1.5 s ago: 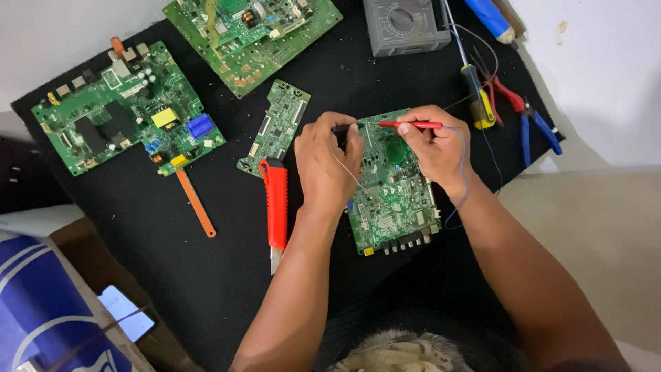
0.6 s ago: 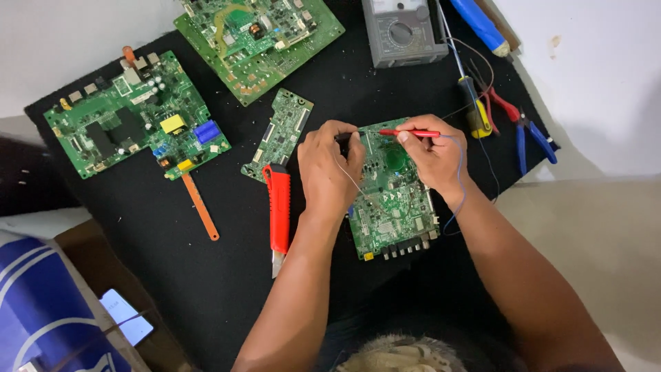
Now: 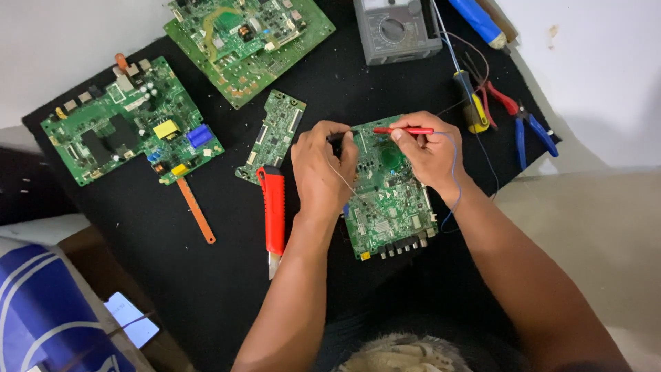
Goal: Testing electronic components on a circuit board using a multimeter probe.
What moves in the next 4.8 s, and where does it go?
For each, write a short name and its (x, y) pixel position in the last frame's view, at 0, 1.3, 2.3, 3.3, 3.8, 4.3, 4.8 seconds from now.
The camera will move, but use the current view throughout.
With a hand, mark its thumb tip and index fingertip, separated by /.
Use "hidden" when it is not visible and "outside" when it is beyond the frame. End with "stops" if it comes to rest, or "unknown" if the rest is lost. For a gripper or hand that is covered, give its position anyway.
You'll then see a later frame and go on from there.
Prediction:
red multimeter probe: (404, 131) (150, 280) (390, 139) (396, 142) stops
black multimeter probe: (337, 135) hidden (327, 144) stops
left hand: (346, 130)/(341, 133) (152, 260)/(154, 254) (340, 142)/(335, 142) (337, 149)/(337, 147) (341, 150)/(341, 147) stops
right hand: (392, 132)/(392, 127) (143, 297)/(129, 296) (381, 141)/(380, 135) (386, 141)/(385, 138) stops

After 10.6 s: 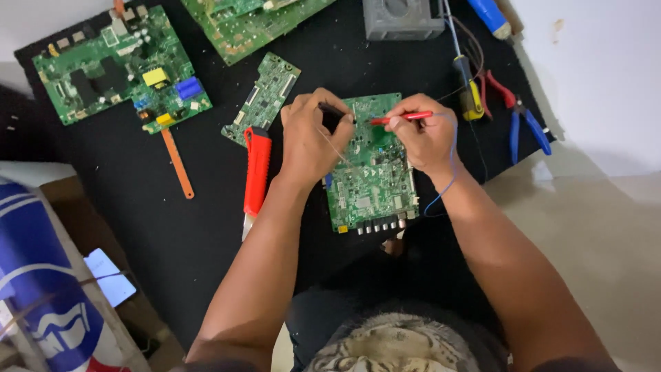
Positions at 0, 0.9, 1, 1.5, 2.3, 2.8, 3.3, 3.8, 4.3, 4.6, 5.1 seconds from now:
left hand: (344, 116)/(345, 115) (346, 118)/(346, 115) (346, 119)/(346, 115) (346, 122)/(347, 120) (346, 123)/(347, 120) (349, 129)/(347, 126) (350, 129)/(348, 127) (350, 130)/(347, 125) (344, 124)/(343, 120) (343, 123)/(344, 119) (339, 135)/(330, 127)
right hand: (388, 115)/(388, 114) (388, 118)/(388, 116) (389, 116)/(389, 115) (388, 126)/(388, 125) (387, 127)/(387, 126) (389, 122)/(388, 119) (389, 122)/(387, 121) (387, 121)/(387, 118) (387, 127)/(386, 125) (384, 130)/(385, 128) (397, 128)/(393, 122)

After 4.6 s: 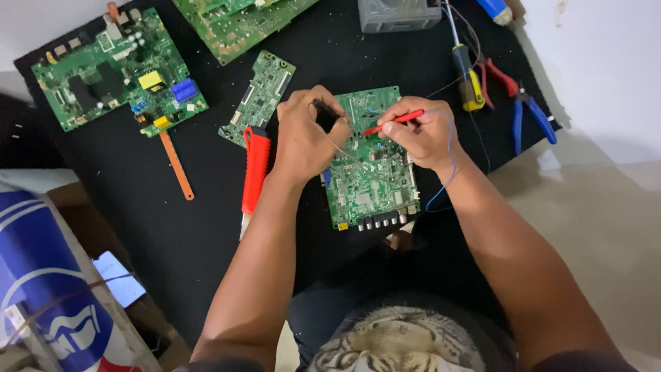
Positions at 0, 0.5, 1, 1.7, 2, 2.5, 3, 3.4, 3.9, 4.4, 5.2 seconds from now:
left hand: (338, 120)/(338, 115) (334, 133)/(324, 124) (335, 131)/(326, 117) (343, 122)/(335, 116) (342, 127)/(339, 121) (339, 126)/(334, 128) (348, 126)/(347, 121) (347, 122)/(345, 117) (350, 124)/(347, 118) stops
right hand: (381, 125)/(381, 124) (396, 122)/(392, 116) (392, 123)/(390, 118) (379, 125)/(378, 126) (382, 131)/(380, 131) (377, 126)/(377, 122) (384, 130)/(388, 129) (390, 123)/(389, 121) stops

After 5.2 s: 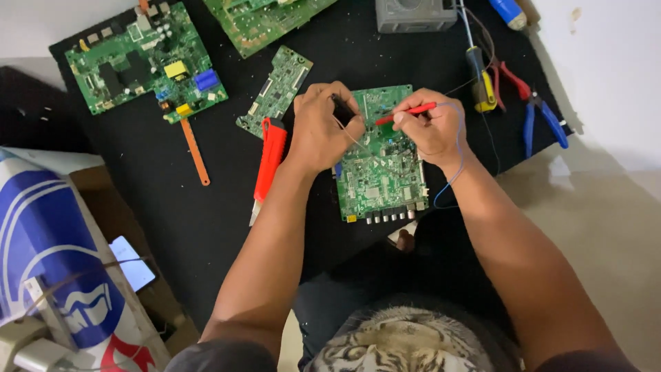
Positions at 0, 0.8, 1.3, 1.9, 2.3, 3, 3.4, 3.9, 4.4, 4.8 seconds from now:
red multimeter probe: (406, 114) (403, 116) (402, 116) (404, 120) (401, 120) (398, 121) (398, 120) (420, 105) (433, 96) (452, 83)
black multimeter probe: (343, 106) (342, 108) (343, 108) (338, 103) (341, 104) (344, 105) (343, 105) (335, 92) (319, 85) (309, 84)
left hand: (356, 119)/(356, 113) (357, 121)/(353, 116) (356, 121)/(354, 114) (353, 115)/(350, 108) (353, 116)/(352, 111) (353, 118)/(353, 110) (353, 117)/(353, 109) (349, 99)/(346, 94) (336, 82)/(333, 81) (323, 80)/(319, 78)
right hand: (394, 113)/(396, 112) (390, 119)/(391, 116) (388, 118)/(392, 118) (389, 121)/(391, 122) (386, 122)/(389, 123) (384, 125)/(390, 122) (383, 121)/(390, 119) (409, 104)/(411, 104) (416, 95)/(422, 92) (449, 78)/(447, 77)

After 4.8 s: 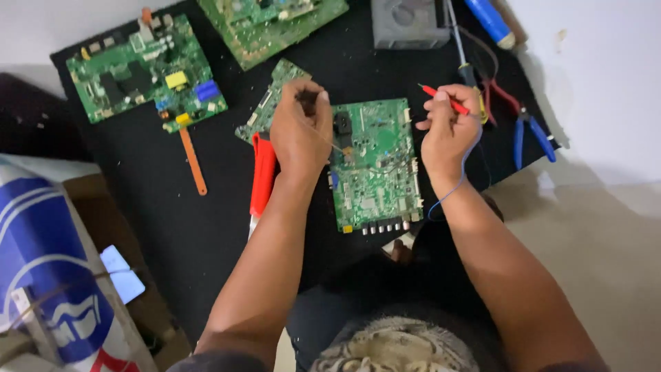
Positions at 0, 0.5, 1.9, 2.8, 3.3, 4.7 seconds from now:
red multimeter probe: (445, 99) (454, 99) (459, 91) (450, 95) (453, 92) (443, 97)
green circuit board with black socket and row of jacks: (374, 166) (374, 166) (374, 158) (379, 159) (380, 157) (358, 109)
left hand: (322, 95)/(318, 92) (308, 90)/(303, 88) (311, 87)/(303, 85) (326, 92)/(330, 86) (344, 104)/(327, 89) (292, 88)/(273, 91)
right hand: (442, 95)/(441, 93) (458, 94)/(453, 89) (462, 88)/(457, 85) (451, 92)/(447, 89) (454, 90)/(450, 86) (436, 99)/(433, 93)

